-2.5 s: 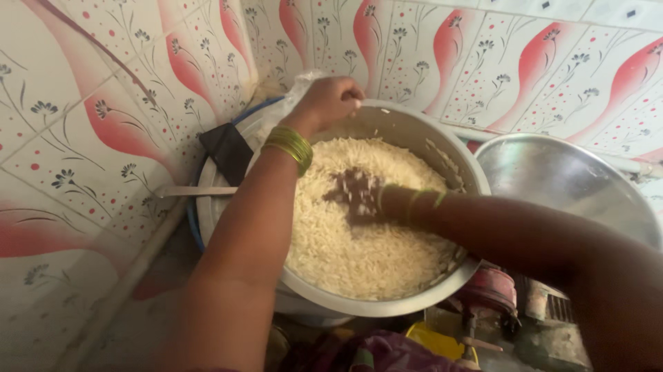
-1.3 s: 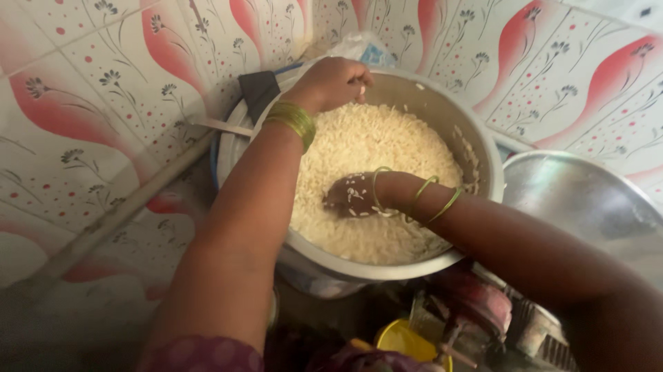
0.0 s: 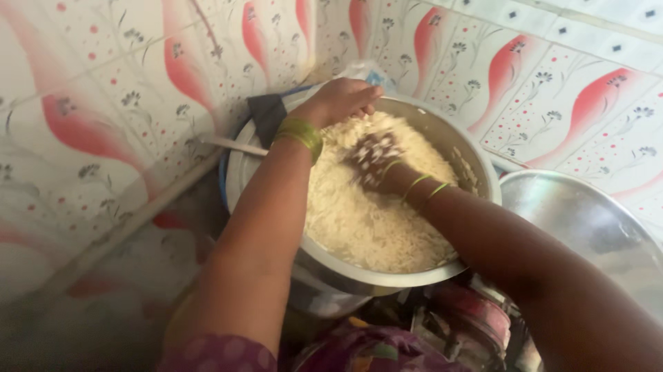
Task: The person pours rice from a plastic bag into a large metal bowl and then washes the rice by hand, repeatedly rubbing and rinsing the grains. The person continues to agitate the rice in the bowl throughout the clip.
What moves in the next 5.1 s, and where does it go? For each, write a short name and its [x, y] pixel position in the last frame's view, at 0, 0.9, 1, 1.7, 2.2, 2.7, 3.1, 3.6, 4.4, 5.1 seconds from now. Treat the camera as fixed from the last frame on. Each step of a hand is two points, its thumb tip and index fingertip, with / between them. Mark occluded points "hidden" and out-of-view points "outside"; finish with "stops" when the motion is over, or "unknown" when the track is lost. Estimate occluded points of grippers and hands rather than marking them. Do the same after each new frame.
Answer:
wet white rice: [378, 193] [379, 203] [380, 202] [373, 203] [385, 204] [381, 201] [374, 205] [381, 201] [381, 201] [396, 204]
left hand: [378, 92]/[371, 106] [373, 96]/[367, 106] [373, 97]/[368, 107] [372, 98]/[367, 102] [377, 96]/[372, 100] [369, 98]/[369, 97] [367, 105]/[365, 93] [370, 106]/[369, 96] [368, 107]/[366, 97] [370, 106]/[374, 92]
right hand: [358, 184]/[349, 161] [352, 258]/[341, 244] [335, 247]/[326, 231] [389, 211]/[394, 210] [338, 240]/[333, 237] [382, 189]/[390, 182] [364, 237]/[359, 229] [355, 192]/[353, 180] [333, 239]/[335, 229] [387, 122]/[390, 134]

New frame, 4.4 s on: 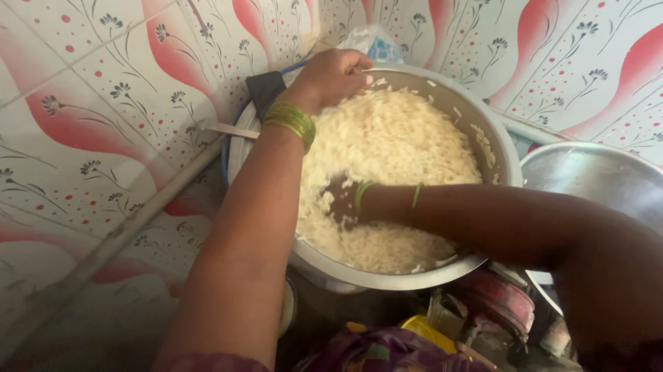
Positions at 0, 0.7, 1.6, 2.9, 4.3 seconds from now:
left hand: [367, 81]/[366, 68] [369, 79]/[375, 62] [391, 140]/[389, 125] [412, 160]/[444, 108] [351, 90]/[361, 82]
right hand: [337, 220]/[339, 210] [386, 98]/[391, 111] [369, 167]/[338, 111] [380, 150]/[372, 126] [351, 199]/[353, 192]

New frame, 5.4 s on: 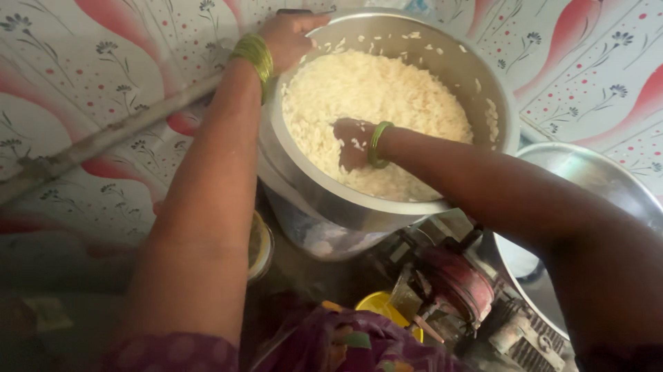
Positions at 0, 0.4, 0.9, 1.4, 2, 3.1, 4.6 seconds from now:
left hand: [314, 45]/[327, 24] [290, 61]/[321, 43] [305, 61]/[323, 35] [324, 71]/[327, 40] [316, 73]/[327, 47] [314, 76]/[325, 57] [309, 68]/[324, 59]
right hand: [349, 160]/[349, 149] [352, 132]/[348, 116] unknown

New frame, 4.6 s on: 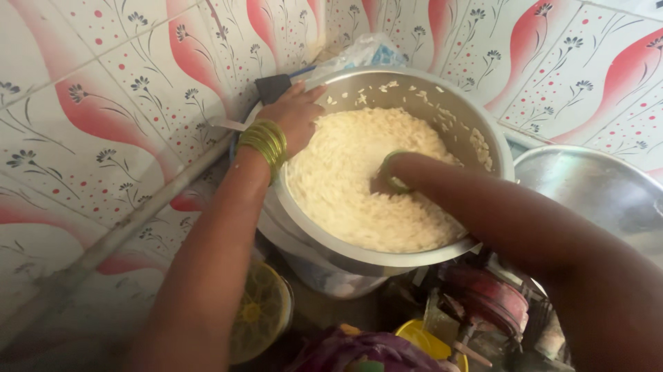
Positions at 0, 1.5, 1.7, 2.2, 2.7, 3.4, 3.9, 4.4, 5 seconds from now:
left hand: [309, 126]/[321, 114] [304, 112]/[321, 103] [300, 113]/[318, 99] [297, 115]/[315, 101] [293, 116]/[311, 101] [298, 118]/[317, 106] [297, 116]/[317, 103] [325, 118]/[342, 107] [346, 90]/[358, 86]

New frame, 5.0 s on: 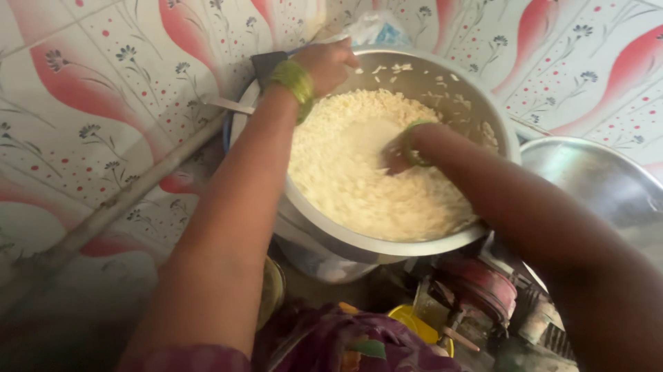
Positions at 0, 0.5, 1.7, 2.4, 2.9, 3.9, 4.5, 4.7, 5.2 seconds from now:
left hand: [343, 70]/[355, 66] [355, 61]/[346, 62] [354, 81]/[351, 74] [352, 82]/[349, 76] [349, 84]/[350, 80] [349, 81]/[348, 77] [351, 66]/[352, 66] [352, 68]/[353, 68] [354, 72]/[352, 69]
right hand: [393, 171]/[382, 147] [346, 168]/[326, 131] [380, 143]/[365, 118] [362, 212]/[347, 200] [357, 159]/[353, 142] [344, 157]/[343, 133] [333, 196]/[328, 151] [329, 192]/[302, 161] [382, 169]/[396, 136]

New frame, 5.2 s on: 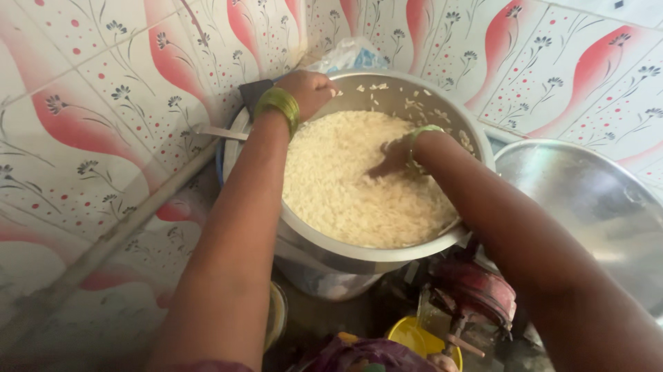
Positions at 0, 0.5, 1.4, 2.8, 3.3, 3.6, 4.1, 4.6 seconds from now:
wet white rice: [368, 180] [372, 177] [372, 180] [385, 182] [381, 189] [376, 182] [389, 188] [387, 189]
right hand: [369, 181]/[381, 148] [330, 193]/[306, 174] [334, 228]/[296, 199] [368, 240]/[370, 240] [362, 185]/[358, 186] [369, 122]/[362, 119] [381, 147]/[376, 150] [383, 157]/[376, 159]

